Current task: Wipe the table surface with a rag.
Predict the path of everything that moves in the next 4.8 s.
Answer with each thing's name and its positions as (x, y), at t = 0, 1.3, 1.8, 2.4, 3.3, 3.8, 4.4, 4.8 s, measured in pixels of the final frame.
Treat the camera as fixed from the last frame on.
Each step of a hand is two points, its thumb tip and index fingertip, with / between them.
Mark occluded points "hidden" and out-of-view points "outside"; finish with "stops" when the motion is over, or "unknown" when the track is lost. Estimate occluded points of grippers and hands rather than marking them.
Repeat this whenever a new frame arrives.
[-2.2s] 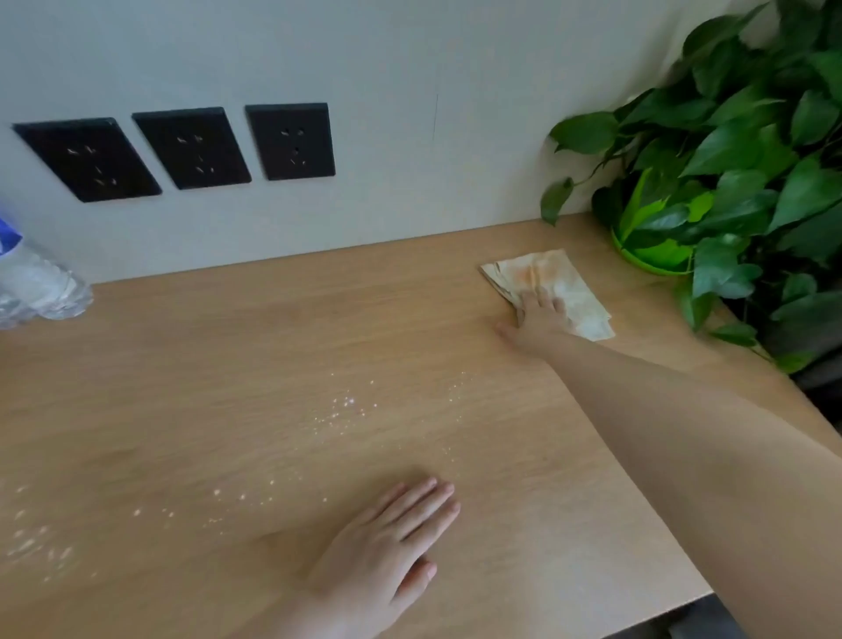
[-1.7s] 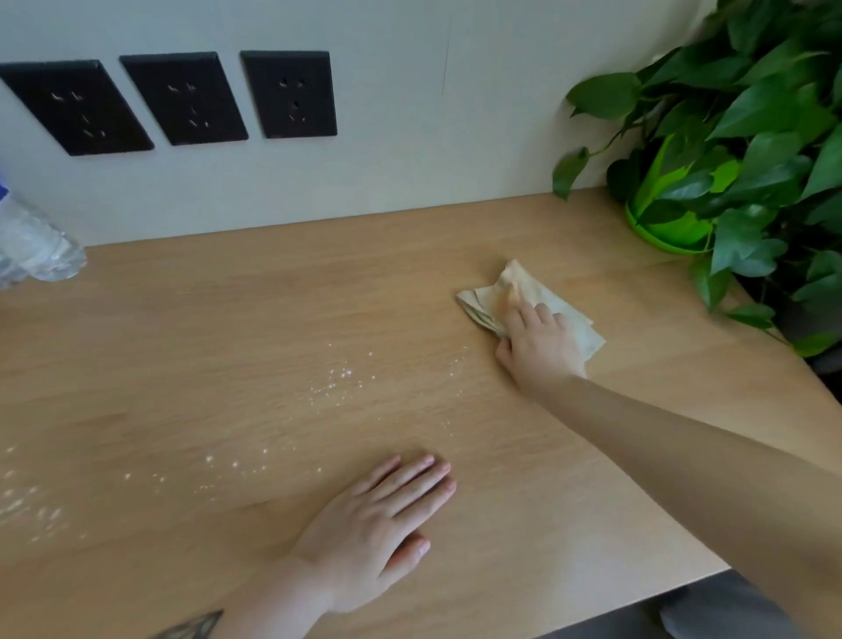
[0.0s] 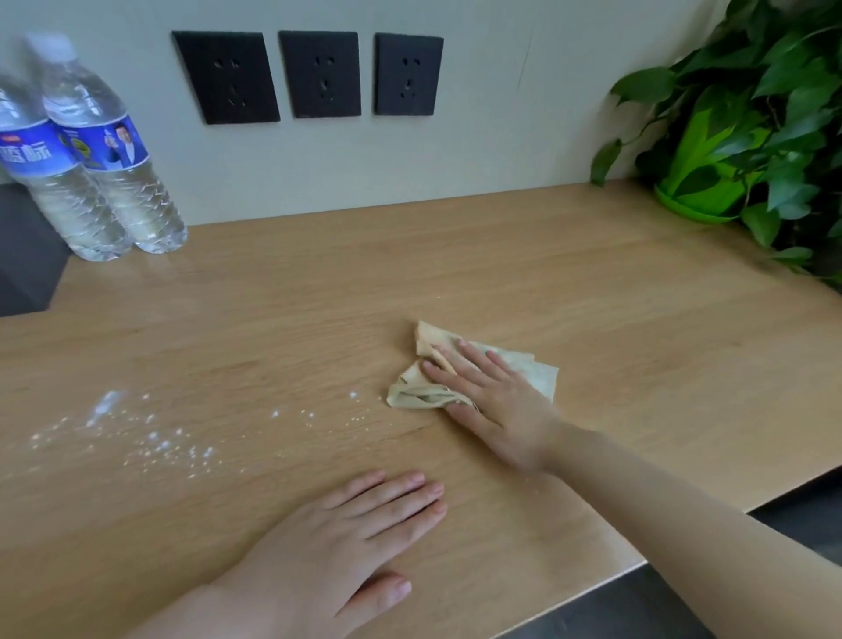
beige cleaning rag: (471, 373) (401, 378) (384, 456) (280, 477) (270, 496) (137, 389) (200, 431) outside
right hand: (449, 396)/(427, 357) (360, 366)/(380, 325) (353, 475)/(360, 405) (249, 521)/(249, 444) (249, 540)/(247, 458) (93, 402)/(105, 355) (173, 442)/(186, 380) outside

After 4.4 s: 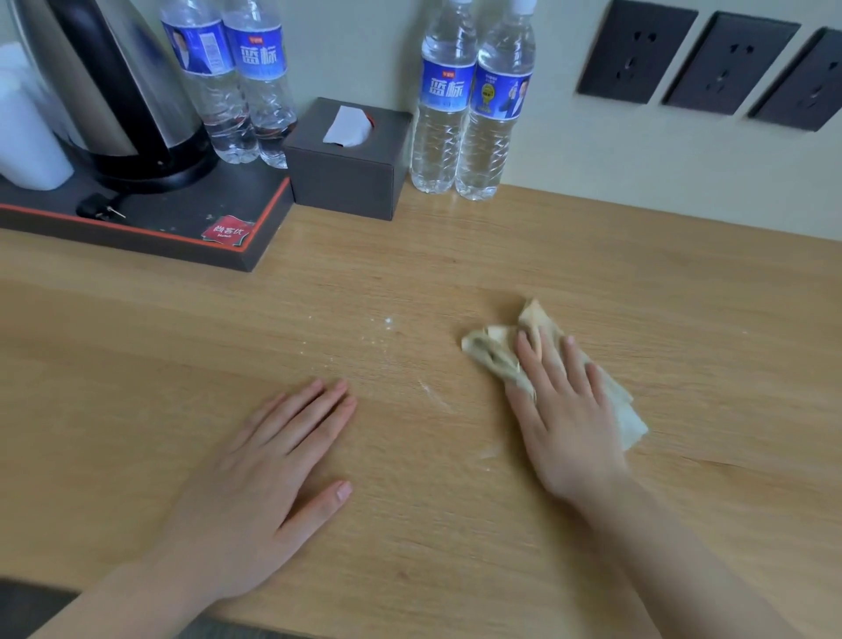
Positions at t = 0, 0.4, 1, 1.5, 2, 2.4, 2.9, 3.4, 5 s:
beige cleaning rag: (554, 374) (384, 328) (526, 374) (418, 423) (414, 323) (336, 428) (278, 318) (539, 476) outside
left hand: (353, 479)/(354, 394) (348, 472)/(318, 373) (347, 499)/(388, 441) (264, 465)/(279, 387) (212, 453)/(220, 375) (193, 443)/(185, 366) (107, 406)/(120, 349) (300, 404)/(305, 346) (672, 422)/(667, 378)
right hand: (515, 372)/(523, 322) (361, 355)/(340, 310) (498, 386)/(488, 335) (400, 472)/(371, 405) (370, 328)/(382, 282) (335, 482)/(283, 427) (232, 341)/(230, 297) (503, 527)/(487, 446) outside

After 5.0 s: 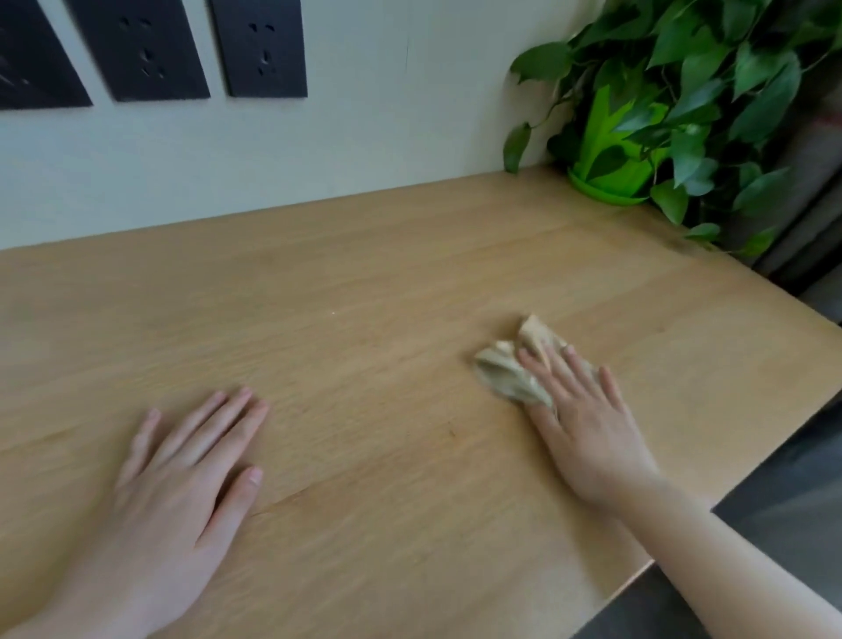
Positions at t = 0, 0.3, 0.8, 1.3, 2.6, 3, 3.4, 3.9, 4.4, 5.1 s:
beige cleaning rag: (537, 369) (441, 281) (441, 366) (328, 283) (548, 294) (369, 308) (495, 318) (384, 393) (465, 278) (505, 291)
left hand: (258, 464)/(264, 406) (252, 403)/(228, 347) (204, 384)/(187, 344) (224, 332)/(207, 289) unknown
right hand: (532, 385)/(525, 334) (405, 274)/(415, 246) (437, 409)/(400, 361) (288, 291)/(288, 249) (518, 289)/(526, 261) (330, 328)/(333, 284) (460, 316)/(467, 282) (354, 440)/(344, 380) (425, 276)/(440, 249) (463, 285)/(477, 258)

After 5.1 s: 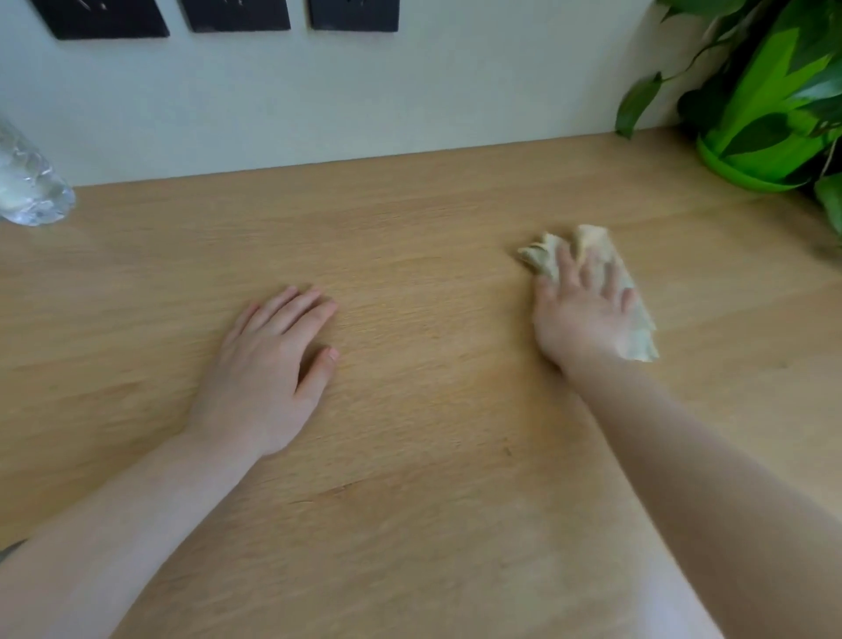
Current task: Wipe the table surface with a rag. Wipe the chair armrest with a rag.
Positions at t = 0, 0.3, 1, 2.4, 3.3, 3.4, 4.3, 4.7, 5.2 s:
beige cleaning rag: (592, 290) (465, 410) (440, 335) (768, 481) outside outside outside outside outside
left hand: (335, 343)/(335, 297) (326, 349)/(329, 310) (341, 394)/(335, 332) (656, 481)/(668, 417) outside outside outside outside outside
right hand: (543, 276)/(565, 245) (423, 456)/(419, 384) (398, 356)/(406, 298) (742, 491)/(774, 447) outside outside outside outside outside

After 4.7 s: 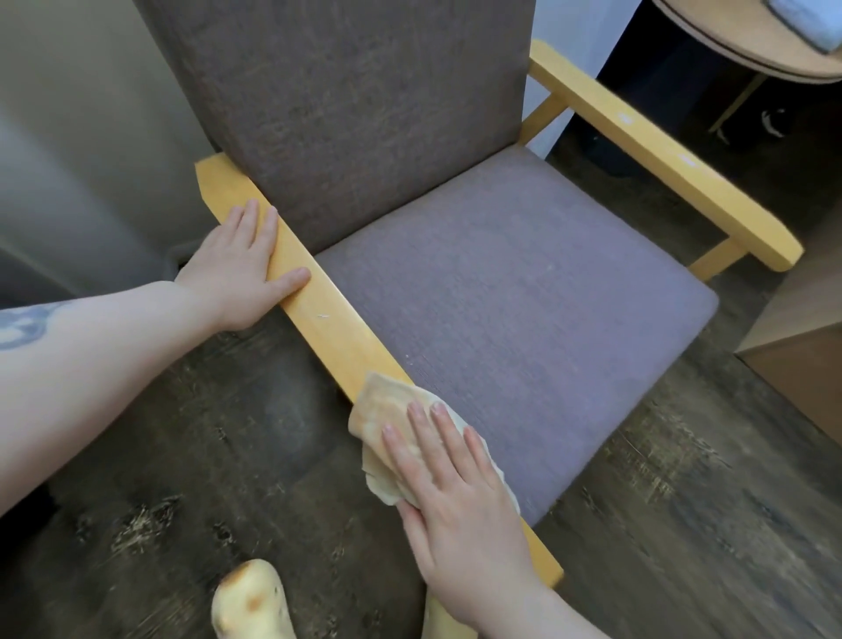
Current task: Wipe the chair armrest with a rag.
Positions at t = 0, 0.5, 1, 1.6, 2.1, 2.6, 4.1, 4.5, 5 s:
beige cleaning rag: (424, 445) (304, 299) (362, 370) (427, 462) (345, 346) (398, 415) (393, 425) (340, 329) (414, 440)
left hand: (304, 267)/(270, 204) (252, 238)/(269, 203) (255, 238)/(270, 200) (318, 273)/(277, 227) (308, 264)/(280, 223) (311, 270)/(280, 223) (294, 266)/(272, 223) (294, 263)/(276, 226) (338, 288)/(296, 247)
right hand: (406, 499)/(390, 427) (293, 335)/(268, 277) (350, 421)/(327, 351) (429, 534)/(403, 453) (334, 400)/(325, 321) (378, 474)/(381, 394) (392, 487)/(380, 408) (317, 372)/(313, 296) (408, 521)/(398, 445)

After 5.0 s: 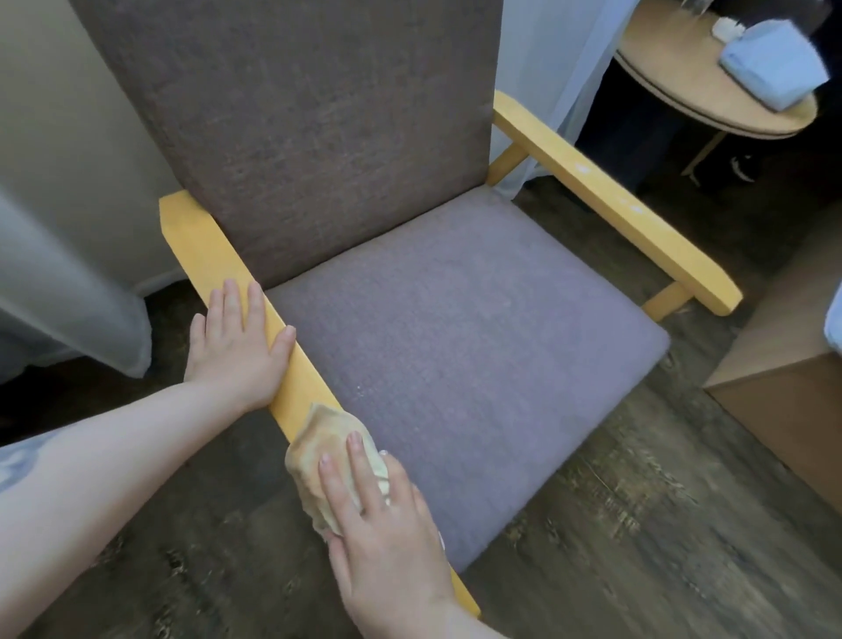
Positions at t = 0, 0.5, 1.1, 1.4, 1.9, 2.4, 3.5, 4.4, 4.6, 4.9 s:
beige cleaning rag: (345, 474) (586, 291) (646, 215) (602, 186) (594, 172) (621, 205) (644, 224) (603, 192) (582, 179) (682, 257)
left hand: (284, 321)/(247, 280) (483, 311)/(463, 263) (610, 308)/(576, 264) (604, 308)/(577, 263) (582, 303)/(556, 265) (581, 302)/(554, 265) (577, 305)/(552, 268) stops
right hand: (329, 557)/(328, 479) (608, 327)/(604, 283) (644, 231)/(649, 197) (606, 204)/(598, 176) (605, 171)/(600, 149) (634, 224)/(615, 203) (642, 238)/(635, 205) (600, 201)/(599, 173) (588, 193)/(582, 166) (688, 282)/(675, 251)

